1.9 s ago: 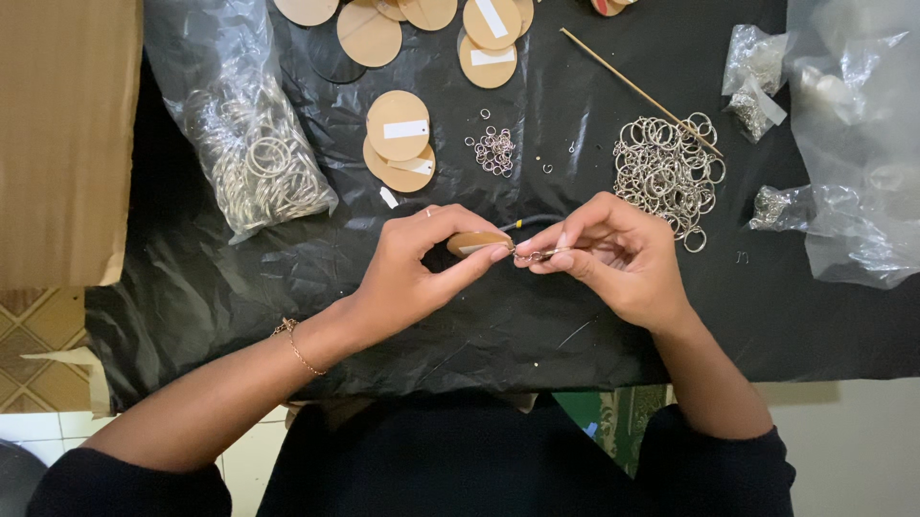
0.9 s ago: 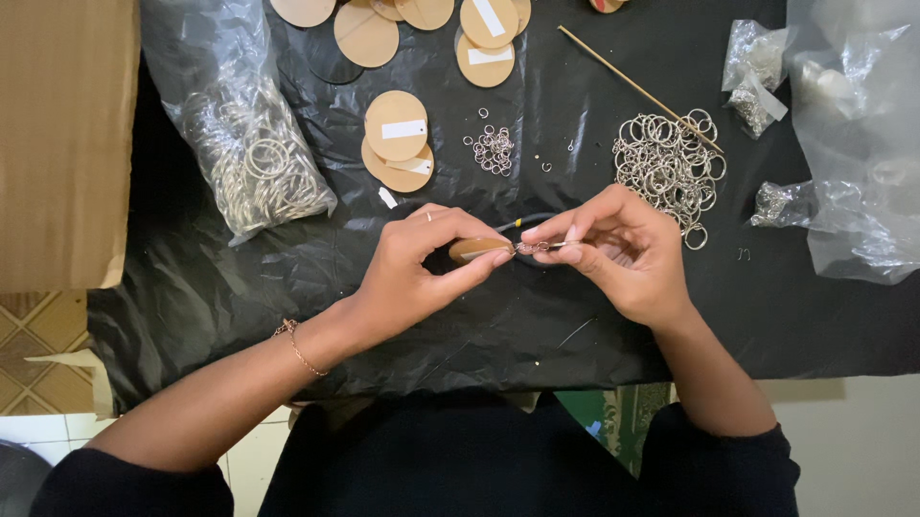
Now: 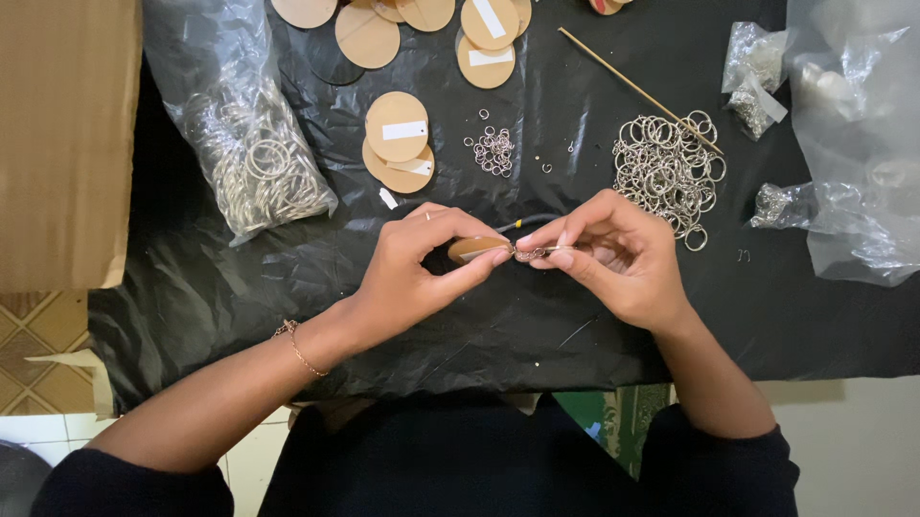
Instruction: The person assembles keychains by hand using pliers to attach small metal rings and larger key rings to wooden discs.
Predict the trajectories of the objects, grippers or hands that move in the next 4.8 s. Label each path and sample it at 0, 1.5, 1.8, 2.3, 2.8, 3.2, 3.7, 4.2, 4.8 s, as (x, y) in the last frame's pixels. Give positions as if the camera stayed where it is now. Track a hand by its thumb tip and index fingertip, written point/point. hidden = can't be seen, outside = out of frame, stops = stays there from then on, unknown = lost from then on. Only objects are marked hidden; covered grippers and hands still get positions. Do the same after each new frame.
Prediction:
metal key ring with chain: (546, 251) (544, 262) (545, 264) (544, 246) (521, 252) stops
left hand: (503, 252)/(508, 244) (505, 265)/(516, 260) (509, 266)/(513, 264) (507, 254)/(506, 254) (505, 254)/(506, 254) (506, 257)/(505, 257) (504, 256)/(505, 256) (502, 251)/(506, 249) (506, 255)/(509, 256)
right hand: (552, 252)/(558, 242) (520, 264)/(560, 269) (522, 264)/(570, 272) (537, 251)/(565, 251) (534, 256)/(567, 267) (525, 259)/(567, 274) (526, 254)/(569, 272) (527, 256)/(577, 280) (519, 261)/(560, 266)

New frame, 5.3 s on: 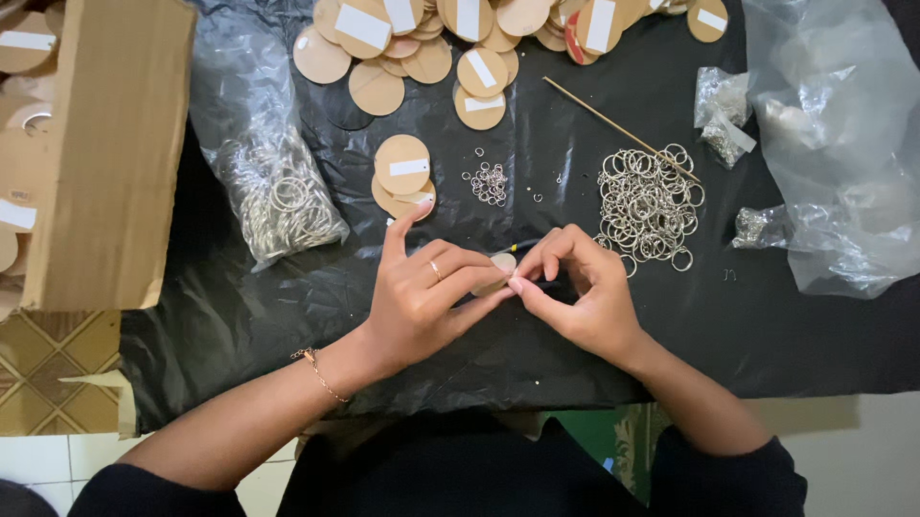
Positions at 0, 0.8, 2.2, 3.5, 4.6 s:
round wooden disc: (494, 271) (451, 233) (444, 232) (450, 232) (446, 201)
black-handled pliers: (515, 250) (507, 260) (514, 234) (516, 242) (482, 290)
left hand: (506, 281)/(503, 274) (465, 230)/(462, 229) (454, 228)/(447, 228) (452, 228)/(449, 232) (441, 209)/(440, 205)
right hand: (514, 281)/(549, 284) (527, 286)/(537, 271) (516, 273)/(504, 259) (523, 263)/(530, 259) (499, 309)/(511, 304)

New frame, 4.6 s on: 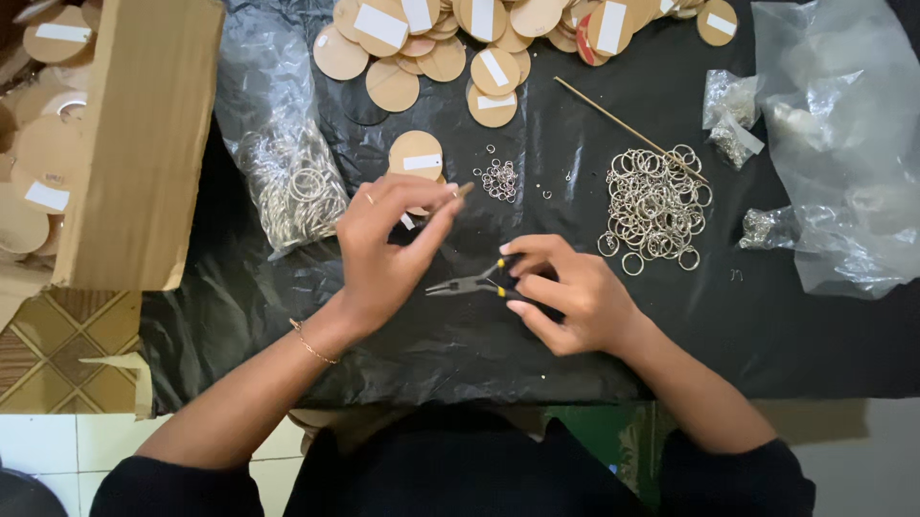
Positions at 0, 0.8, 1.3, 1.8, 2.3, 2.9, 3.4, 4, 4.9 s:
round wooden disc: (460, 192) outside (7, 86) (38, 136) stops
wooden disc with white label: (415, 158) (415, 158) (415, 158) (415, 158) (417, 166) (459, 195) (453, 200) (455, 200) (471, 223)
small metal jump ring: hidden hidden hidden hidden hidden hidden hidden (484, 155) (504, 210)
left hand: (455, 199)/(455, 194) outside (31, 126)/(38, 118) (366, 163)/(360, 138) (417, 208)/(423, 134) (473, 217)/(469, 160) (469, 221)/(460, 168) (470, 222)/(464, 170) (484, 249)/(485, 195)
right hand: (510, 298)/(521, 295) (503, 297)/(519, 296) (501, 298)/(517, 296) (501, 302)/(522, 299) (501, 302)/(517, 295) (526, 188)/(521, 183) (492, 162)/(493, 154) (489, 157)/(494, 149) (511, 214)/(511, 194)

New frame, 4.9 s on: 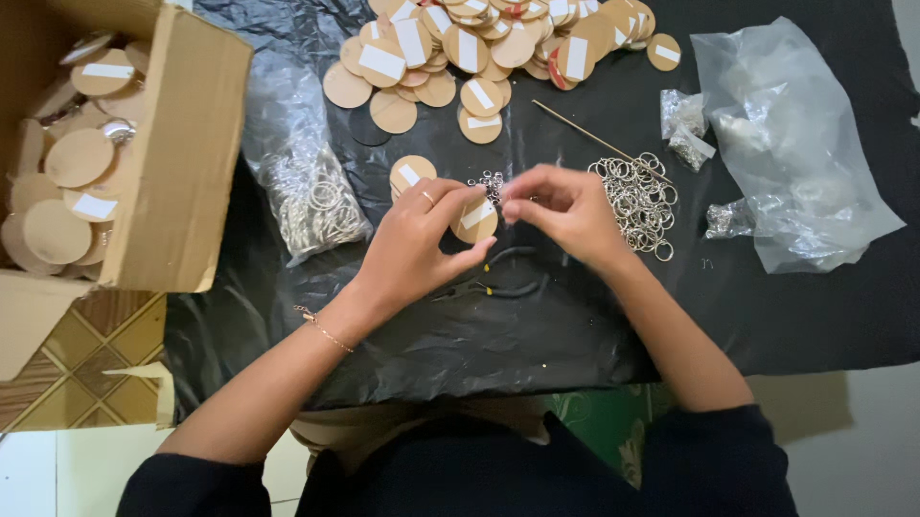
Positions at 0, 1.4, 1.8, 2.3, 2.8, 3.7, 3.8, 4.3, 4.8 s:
wooden disc with white label: (473, 218) (489, 227) (489, 234) (487, 232) (490, 233) (485, 236) (485, 239) (496, 240) (495, 234)
small metal jump ring: (500, 205) (508, 226) (508, 231) (506, 230) (507, 229) (507, 227) (508, 227) (507, 234) (497, 243)
left hand: (486, 239)/(485, 190) (498, 246)/(505, 200) (495, 251)/(505, 208) (494, 247)/(505, 202) (493, 248)/(503, 205) (492, 240)/(506, 212) (492, 239)/(506, 221) (494, 230)/(505, 232) (497, 246)/(498, 243)
right hand: (507, 208)/(506, 191) (514, 230)/(515, 221) (515, 234)/(516, 226) (511, 236)/(513, 227) (509, 235)/(513, 225) (504, 230)/(522, 234) (504, 228)/(521, 233) (509, 227)/(529, 242) (501, 238)/(517, 250)

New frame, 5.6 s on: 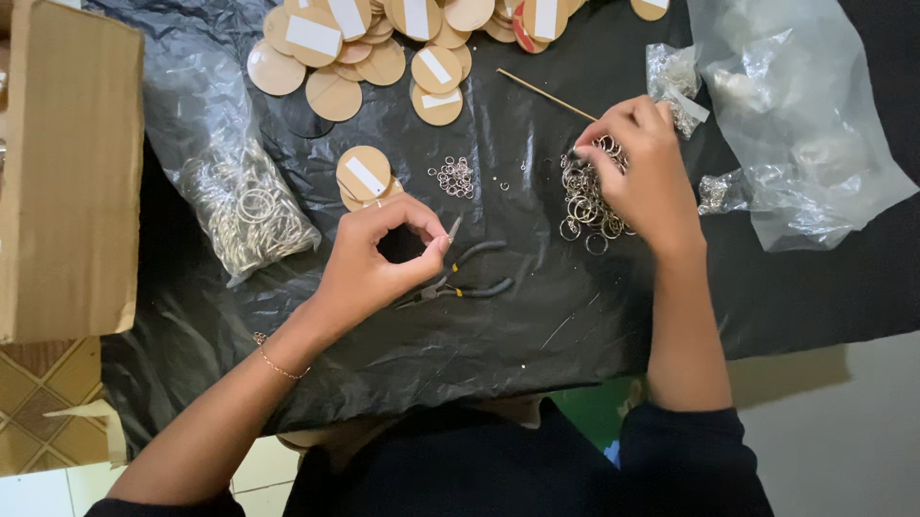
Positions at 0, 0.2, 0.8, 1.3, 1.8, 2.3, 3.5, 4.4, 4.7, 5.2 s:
black-handled pliers: (454, 283) (454, 283) (454, 283) (454, 283) (454, 283) (454, 283) (494, 241) (482, 196) (482, 200) (483, 204)
wooden disc with white label: (453, 231) (452, 230) (454, 233) (459, 235) (461, 234) (459, 235) (410, 189) (422, 204) stops
metal key ring with chain: (581, 155) (572, 152) (511, 210) (487, 235) (489, 235) (488, 230) (406, 210) hidden hidden hidden
left hand: (448, 242)/(443, 241) (447, 242)/(442, 240) (451, 246)/(449, 243) (458, 252)/(456, 248) (456, 248)/(456, 248) (453, 245)/(453, 245) (402, 187)/(402, 191) (419, 202)/(416, 202) (421, 206)/(418, 204) (421, 211)/(419, 208)
right hand: (580, 148)/(583, 148) (582, 140)/(586, 137) (519, 200)/(519, 191) (496, 221)/(494, 218) (500, 220)/(498, 214) (501, 215)/(499, 209) (519, 240)/(519, 280) (495, 216)/(492, 220) stops

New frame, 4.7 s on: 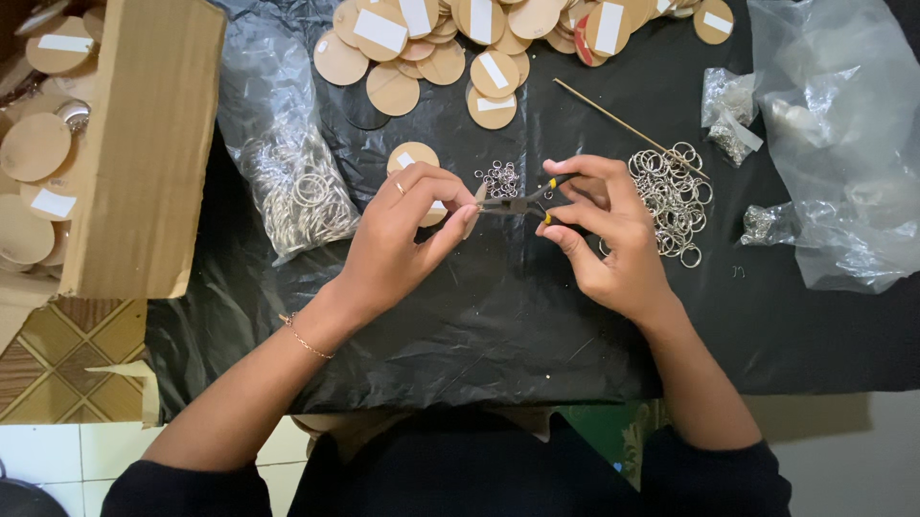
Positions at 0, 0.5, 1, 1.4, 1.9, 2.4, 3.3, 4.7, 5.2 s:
black-handled pliers: (538, 205) (537, 210) (536, 209) (544, 211) (471, 275) (461, 288) (477, 291) (482, 282) (482, 282)
wooden disc with white label: (476, 204) (481, 204) (477, 202) (423, 169) outside hidden hidden hidden hidden
wooden disc with white label: (413, 162) (413, 162) (413, 162) (413, 162) (413, 162) (413, 162) (425, 170) (475, 218) (486, 223)
small metal jump ring: hidden hidden hidden hidden hidden hidden hidden (546, 208) (514, 234)
left hand: (473, 205)/(472, 203) (472, 210)/(472, 207) (470, 209)/(470, 206) (406, 175)/(400, 180) outside outside (427, 211)/(432, 159) (492, 218)/(487, 185) (502, 231)/(498, 209)
right hand: (544, 221)/(542, 225) (543, 220)/(545, 221) (549, 228)/(540, 236) (553, 234)/(545, 244) (492, 294)/(492, 296) (484, 303)/(481, 304) (496, 308)/(504, 297) (551, 211)/(555, 200) (522, 238)/(529, 220)

